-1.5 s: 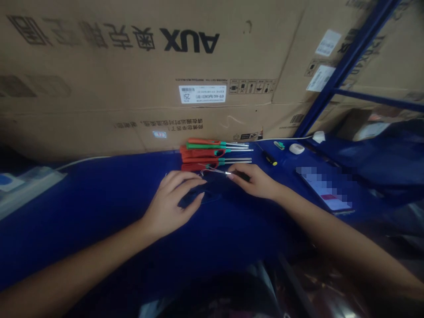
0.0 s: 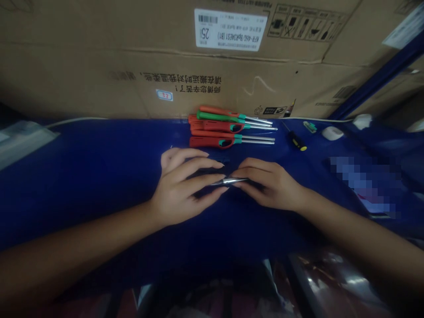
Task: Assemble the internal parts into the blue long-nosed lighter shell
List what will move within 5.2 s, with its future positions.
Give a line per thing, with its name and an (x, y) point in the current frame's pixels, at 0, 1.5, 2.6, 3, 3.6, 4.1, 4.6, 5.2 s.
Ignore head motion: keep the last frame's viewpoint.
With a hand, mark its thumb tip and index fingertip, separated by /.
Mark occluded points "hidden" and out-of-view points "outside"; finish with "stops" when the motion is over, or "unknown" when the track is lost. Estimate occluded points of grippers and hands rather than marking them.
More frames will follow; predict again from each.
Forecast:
metal nozzle tube with wires: (233, 180) (234, 185) (248, 172) (245, 171) (238, 175) (237, 175) (239, 178) (239, 179)
blue lighter shell half: (208, 181) (208, 181) (208, 181) (208, 181) (198, 187) stops
left hand: (224, 185)/(224, 180) (225, 187)/(224, 189) (213, 173)/(223, 163) (211, 175)/(214, 175) (200, 179)/(207, 177) (200, 179)/(207, 177) (198, 180)/(208, 177) (199, 180)/(205, 180)
right hand: (239, 186)/(228, 182) (236, 189)/(230, 185) (240, 177)/(254, 179) (239, 178)/(251, 178) (232, 181)/(234, 173) (232, 180)/(238, 175) (235, 182)/(240, 178) (236, 183)/(240, 179)

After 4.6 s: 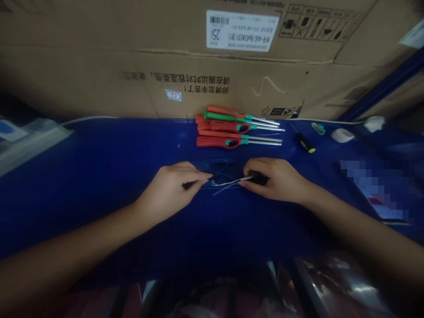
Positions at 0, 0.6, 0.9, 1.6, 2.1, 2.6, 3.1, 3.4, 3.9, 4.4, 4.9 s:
left hand: (205, 179)/(215, 177) (206, 179)/(212, 180) (205, 184)/(212, 180) (210, 191)/(220, 179) (209, 191)/(216, 186) (206, 190)/(214, 182) (206, 190)/(213, 182) (207, 190)/(213, 181) (206, 190)/(213, 182) stops
right hand: (242, 183)/(247, 178) (242, 183)/(247, 179) (242, 184)/(246, 179) (241, 185)/(246, 181) (242, 184)/(247, 179) (249, 182)/(244, 182) (254, 181)/(243, 183) (254, 182)/(243, 185) (251, 184)/(244, 184) (238, 185)/(246, 183) (237, 190)/(228, 188)

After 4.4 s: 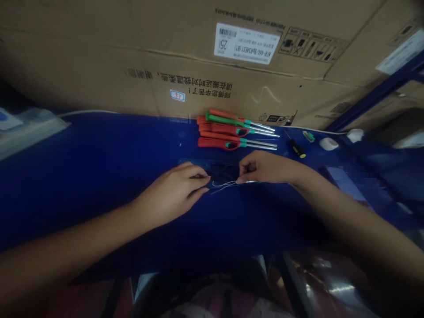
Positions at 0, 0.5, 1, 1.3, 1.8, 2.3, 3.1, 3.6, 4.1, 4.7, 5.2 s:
metal nozzle tube with wires: (249, 182) (240, 182) (232, 183) (231, 184) (233, 183) (233, 183) (235, 182) (228, 185) stops
left hand: (207, 188)/(213, 185) (206, 190)/(213, 183) (203, 191)/(220, 186) (202, 191)/(218, 187) (200, 191)/(220, 185) (200, 191)/(219, 186) (200, 191)/(218, 185) (199, 192)/(218, 187) stops
right hand: (236, 184)/(243, 183) (235, 189)/(227, 186) (234, 181)/(232, 180) (235, 183)/(233, 184) (233, 184)/(226, 185) (234, 184)/(226, 185) (232, 184)/(226, 184) (230, 184)/(227, 186) (229, 184)/(227, 188) stops

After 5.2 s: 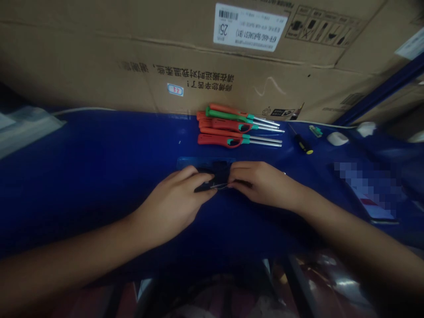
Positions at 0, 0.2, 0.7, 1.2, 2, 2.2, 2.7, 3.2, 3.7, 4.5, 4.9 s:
metal nozzle tube with wires: (232, 184) (240, 183) (245, 180) (258, 179) (258, 179) (258, 179) (258, 179) (258, 179) (258, 179) (244, 181) (241, 184)
green plastic trigger: (315, 131) (315, 131) (315, 131) (315, 131) (314, 131) (314, 131) (305, 131) (293, 132) (273, 161) (224, 182) (220, 185)
left hand: (202, 195)/(218, 191) (201, 194)/(219, 192) (202, 191)/(217, 190) (204, 189)/(219, 188) (201, 188)/(217, 187) (201, 189)/(217, 187) (202, 189)/(215, 186) (202, 189)/(216, 188) (203, 189)/(216, 187) (211, 189)/(217, 181) (212, 193)/(216, 182)
right hand: (231, 184)/(229, 189) (236, 187)/(228, 189) (241, 175)/(233, 175) (297, 128)/(294, 119) (301, 130)/(306, 127) (302, 128)/(307, 124) (305, 130)/(311, 127) (286, 128)/(286, 130) (269, 157)/(273, 157) (236, 184)/(232, 188) (232, 187)/(230, 191)

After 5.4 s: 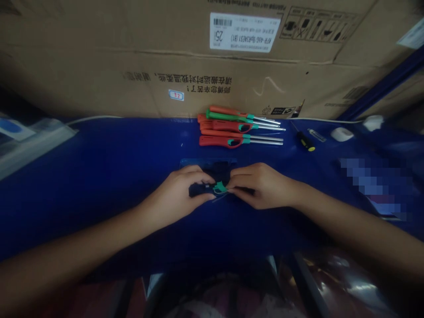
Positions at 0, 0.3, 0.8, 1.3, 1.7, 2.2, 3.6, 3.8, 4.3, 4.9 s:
metal nozzle tube with wires: (238, 189) (231, 190) (249, 186) (250, 184) (249, 183) (285, 177) stops
blue lighter shell half: (201, 189) (201, 189) (203, 189) (204, 190) (204, 189) (206, 189) (192, 187) stops
small clear gas tank: (317, 135) (317, 135) (317, 135) (317, 135) (317, 135) hidden (213, 177) (208, 176) (219, 185) (201, 179)
left hand: (215, 194)/(216, 185) (215, 194)/(216, 183) (214, 194)/(215, 184) (216, 194)/(215, 185) (217, 193)/(216, 185) (214, 191)/(218, 177) (222, 187)/(226, 176) (216, 186)/(220, 175) (220, 192)/(222, 208) (207, 171)/(209, 167)
right hand: (233, 191)/(230, 196) (232, 189)/(231, 193) (236, 189)/(234, 194) (238, 190)/(234, 193) (237, 187)/(232, 192) (282, 121)/(281, 124) (215, 195)/(216, 192) (219, 190)/(214, 184) (225, 183)/(221, 185) (229, 191)/(220, 190)

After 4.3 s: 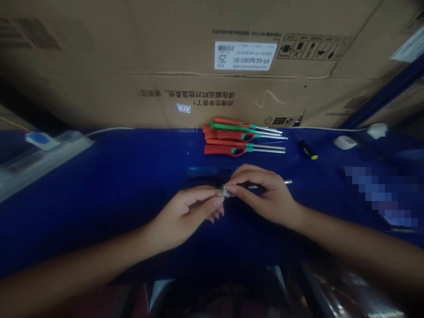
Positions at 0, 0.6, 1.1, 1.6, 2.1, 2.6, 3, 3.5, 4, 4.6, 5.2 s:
small clear gas tank: (223, 192) (205, 186) (213, 187) (216, 191) (215, 193) (216, 194) stops
left hand: (224, 199)/(226, 215) (212, 179)/(213, 175) (216, 186)/(218, 182) (216, 192)/(221, 188) (218, 194)/(222, 190) stops
right hand: (229, 190)/(225, 192) (232, 199)/(224, 198) (232, 191)/(229, 192) (229, 192)/(228, 194) stops

